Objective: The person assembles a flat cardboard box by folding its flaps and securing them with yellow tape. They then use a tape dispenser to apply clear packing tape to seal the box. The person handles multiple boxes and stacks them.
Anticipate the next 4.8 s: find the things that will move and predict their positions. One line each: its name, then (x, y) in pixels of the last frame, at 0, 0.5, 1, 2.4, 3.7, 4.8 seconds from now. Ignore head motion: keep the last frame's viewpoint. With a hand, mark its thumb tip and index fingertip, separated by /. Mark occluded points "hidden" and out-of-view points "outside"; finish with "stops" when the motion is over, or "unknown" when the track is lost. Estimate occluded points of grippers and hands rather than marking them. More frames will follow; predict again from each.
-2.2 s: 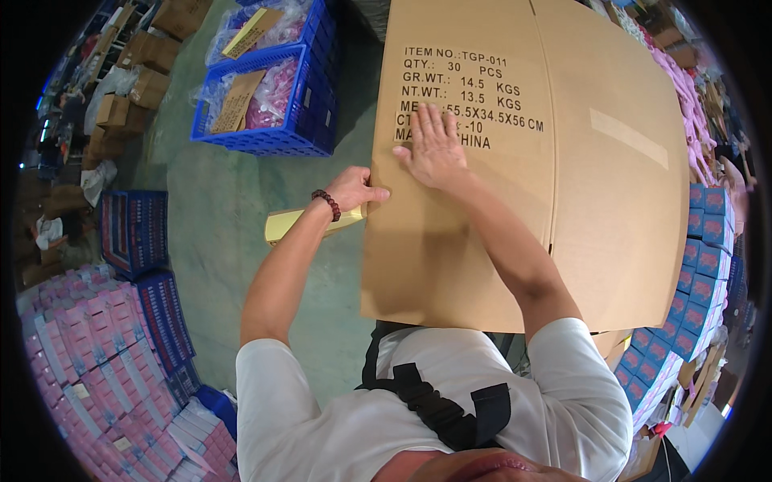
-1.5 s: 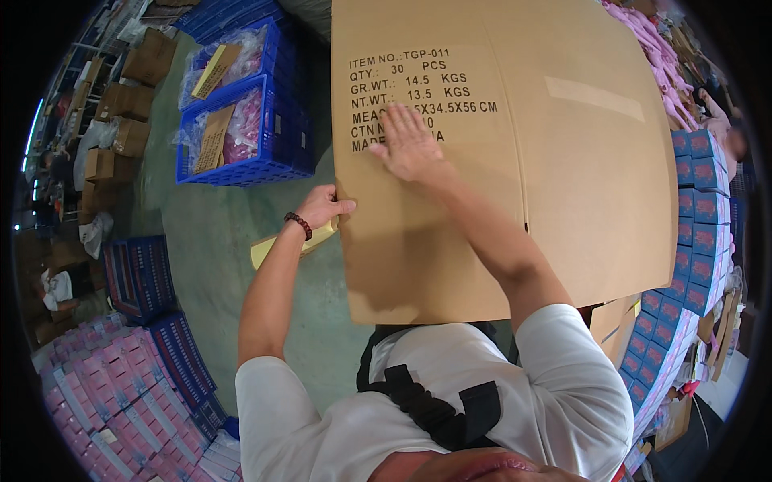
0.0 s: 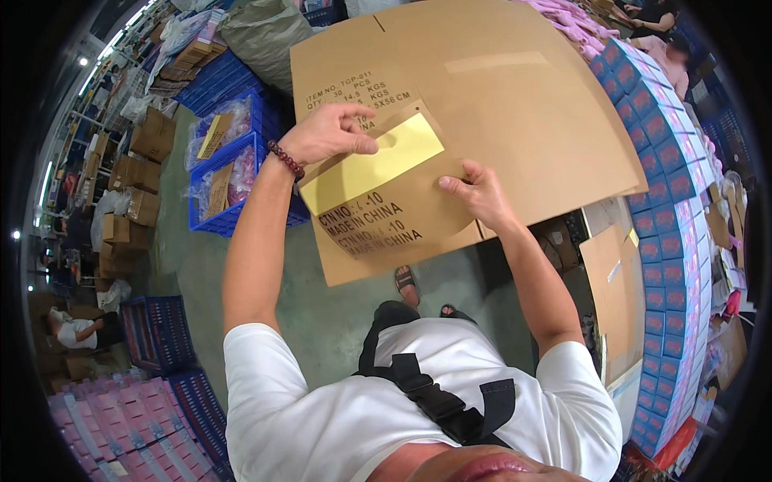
large printed cardboard box: (476, 108) (476, 108) (476, 108) (476, 108) (476, 108) (450, 126)
cardboard label card with yellow strip: (388, 193) (421, 250) (237, 269) (215, 193) stops
left hand: (379, 148)/(374, 118) (317, 199)/(339, 193) (234, 287)/(235, 278) (220, 307)/(226, 311) (309, 216)/(324, 223) (293, 184)/(314, 174)
right hand: (441, 178)/(438, 173) (491, 206)/(487, 201) (289, 221)/(295, 216) (237, 201)/(245, 200) (446, 298)/(463, 295) (499, 226)/(500, 200)

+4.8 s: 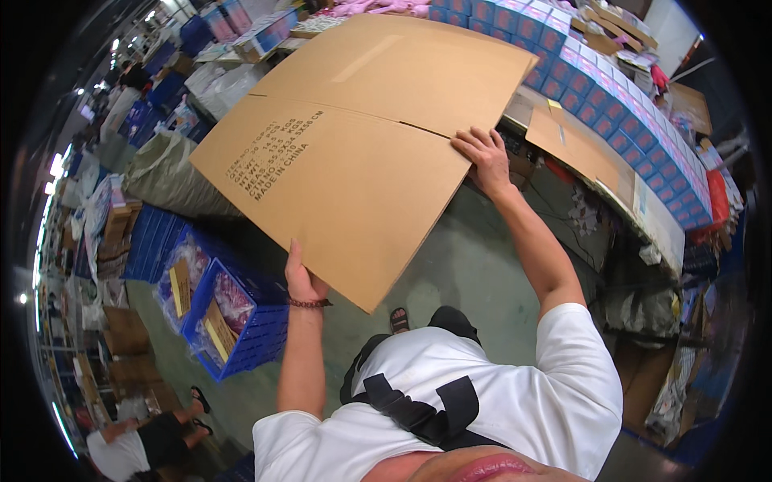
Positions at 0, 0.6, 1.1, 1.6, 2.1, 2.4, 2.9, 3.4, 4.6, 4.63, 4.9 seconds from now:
large printed cardboard box: (368, 139) (292, 161) (166, 471) (283, 476) (338, 374) (358, 394) (344, 380) (339, 389) (297, 391) stops
flat cardboard sheet marked MADE IN CHINA: hidden (389, 172) (389, 172) (389, 172) (389, 172) (389, 172) (379, 120) (367, 114) (216, 232) (219, 240) (217, 253)
left hand: (300, 240)/(310, 223) (162, 336)/(191, 288) outside outside outside (357, 463)/(325, 461) (324, 426)/(302, 428) (308, 425)/(297, 433) (299, 453)/(291, 458) (296, 452)/(289, 458) (294, 461)/(291, 469)
right hand: (468, 158)/(456, 139) (518, 86)/(511, 70) unknown

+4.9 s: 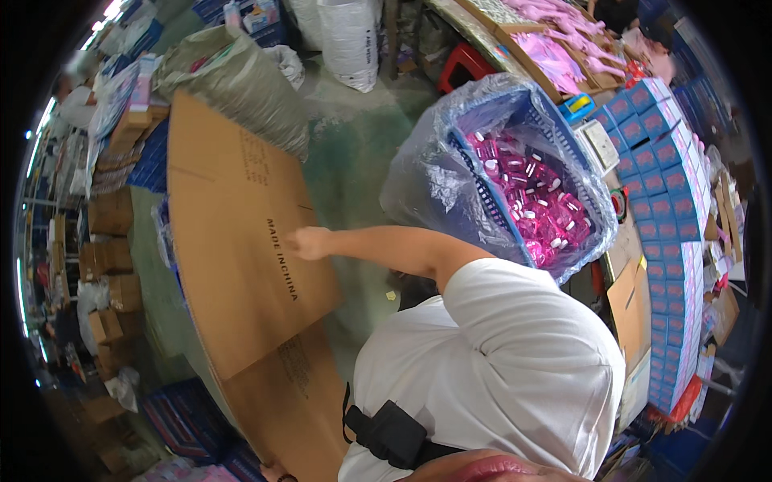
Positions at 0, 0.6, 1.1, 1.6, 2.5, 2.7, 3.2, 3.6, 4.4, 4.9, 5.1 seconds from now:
large printed cardboard box: (289, 404) (294, 414) (280, 401) (335, 417) (381, 468) (382, 476) outside outside outside outside outside
flat cardboard sheet marked MADE IN CHINA: (247, 229) (258, 255) stops
red tape dispenser with green roll: (619, 202) (619, 202) (619, 202) (597, 194) (510, 255) (402, 392) outside outside outside outside outside
left hand: (269, 455)/(262, 457) (269, 458)/(258, 454) (279, 459)/(269, 454) (331, 477)/(324, 474) outside outside outside outside outside outside outside
right hand: (288, 251)/(289, 239) (445, 274)/(437, 270) (593, 234)/(589, 225) (606, 198)/(606, 205) (543, 305)/(499, 284) (445, 429)/(404, 409) outside outside outside outside outside

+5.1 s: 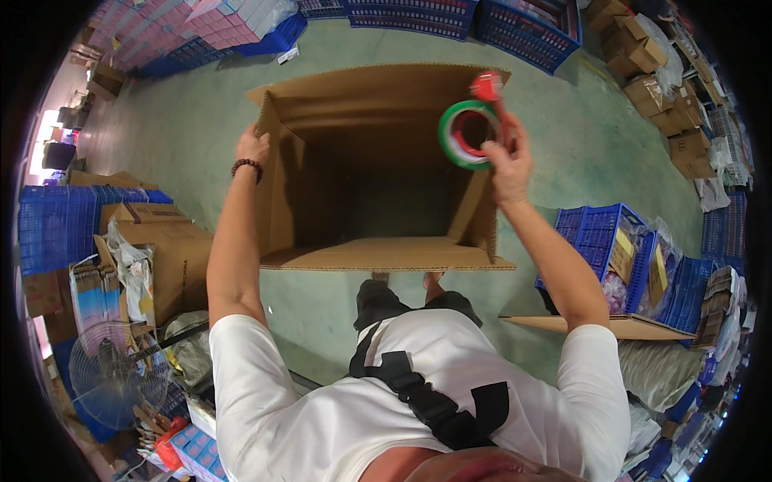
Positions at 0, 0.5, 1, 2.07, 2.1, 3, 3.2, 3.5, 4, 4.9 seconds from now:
large printed cardboard box: (380, 169) (382, 183) (376, 188) (372, 188) (371, 188) (381, 188) (379, 186) (379, 184) (359, 181) (331, 181)
red tape dispenser with green roll: (474, 127) (398, 165) (425, 50) (416, 145) (416, 144) (408, 166) (410, 165) (403, 166) (243, 150) (240, 170)
left hand: (267, 134)/(258, 123) (336, 172)/(337, 148) (341, 175)/(335, 154) (338, 178)/(330, 155) (337, 177)/(330, 154) (273, 163)/(272, 167) (276, 163)/(269, 165) (344, 196)/(325, 170) (351, 185)/(333, 164) (356, 184)/(340, 163)
right hand: (486, 146)/(503, 116) (405, 175)/(410, 150) (445, 48)/(443, 52) (441, 138)/(438, 140) (440, 140)/(439, 138) (420, 186)/(434, 158) (421, 185)/(434, 159) (421, 176)/(430, 153) (263, 145)/(258, 132) (255, 164)/(263, 159)

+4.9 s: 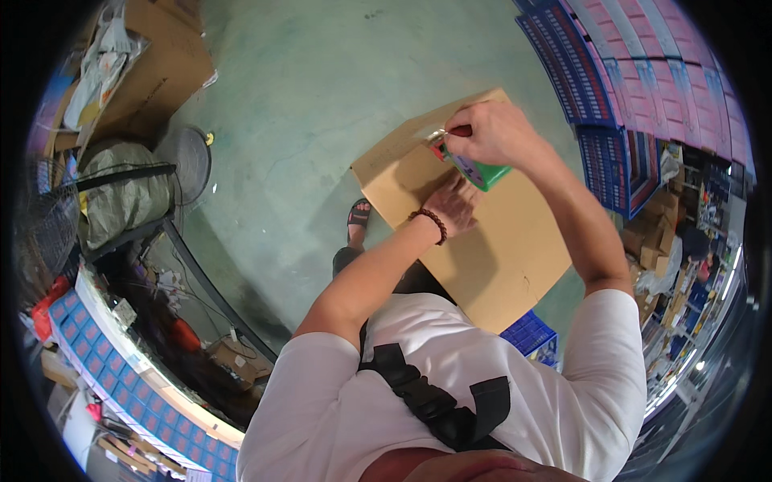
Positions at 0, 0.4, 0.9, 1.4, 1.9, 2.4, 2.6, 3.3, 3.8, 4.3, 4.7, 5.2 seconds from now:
large printed cardboard box: (476, 217) (475, 224) (454, 209) (502, 242) (507, 236) (501, 231) (499, 231) (498, 238) (509, 244) (494, 253) (493, 257) (501, 235)
red tape dispenser with green roll: (473, 159) (492, 210) (530, 307) (517, 315) (535, 302) (573, 230) (577, 245) (474, 374) (456, 336) (421, 359) (409, 370) (450, 348)
left hand: (475, 222)/(477, 187) (439, 232)/(423, 189) (433, 228)/(430, 185) (499, 309)/(505, 287) (490, 335)/(491, 322) (515, 292)/(540, 276) (516, 292)/(539, 276) (519, 287)/(544, 271) (478, 327)/(488, 316) (487, 310)/(497, 307) (471, 314)/(479, 311) (456, 315)/(460, 308)
right hand: (455, 135)/(457, 133) (500, 234)/(493, 219) (528, 329)/(528, 319) (505, 325)/(505, 321) (544, 302)/(543, 295) (587, 216)/(583, 217) (589, 228)/(583, 230) (466, 379)/(477, 369) (434, 343)/(440, 335) (418, 360)/(424, 352) (407, 372)/(413, 367) (436, 357)/(448, 350)

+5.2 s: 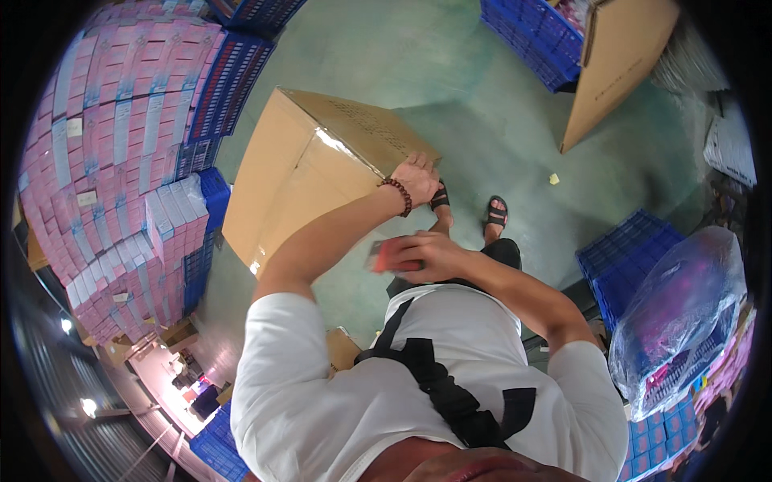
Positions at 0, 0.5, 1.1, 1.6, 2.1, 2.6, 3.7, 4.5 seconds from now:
large printed cardboard box: (316, 175) (311, 178) (327, 182) (325, 181) (319, 172) (278, 196) (338, 296) (314, 319)
red tape dispenser with green roll: (393, 257) (324, 241) (319, 237) (317, 237) (316, 231) (391, 219) (406, 136) (250, 239)
left hand: (426, 185)/(423, 175) (329, 124)/(323, 121) (299, 99)/(295, 100) (309, 95)/(303, 94) (320, 86)/(310, 77) (351, 125)/(306, 122) (356, 351)/(350, 357) (306, 264)/(284, 254)
right hand: (407, 274)/(393, 261) (324, 237)/(317, 228) (322, 237)/(316, 226) (322, 236)/(316, 225) (320, 228)/(316, 218) (396, 204)/(383, 194) (388, 135)/(388, 122) (236, 250)/(241, 237)

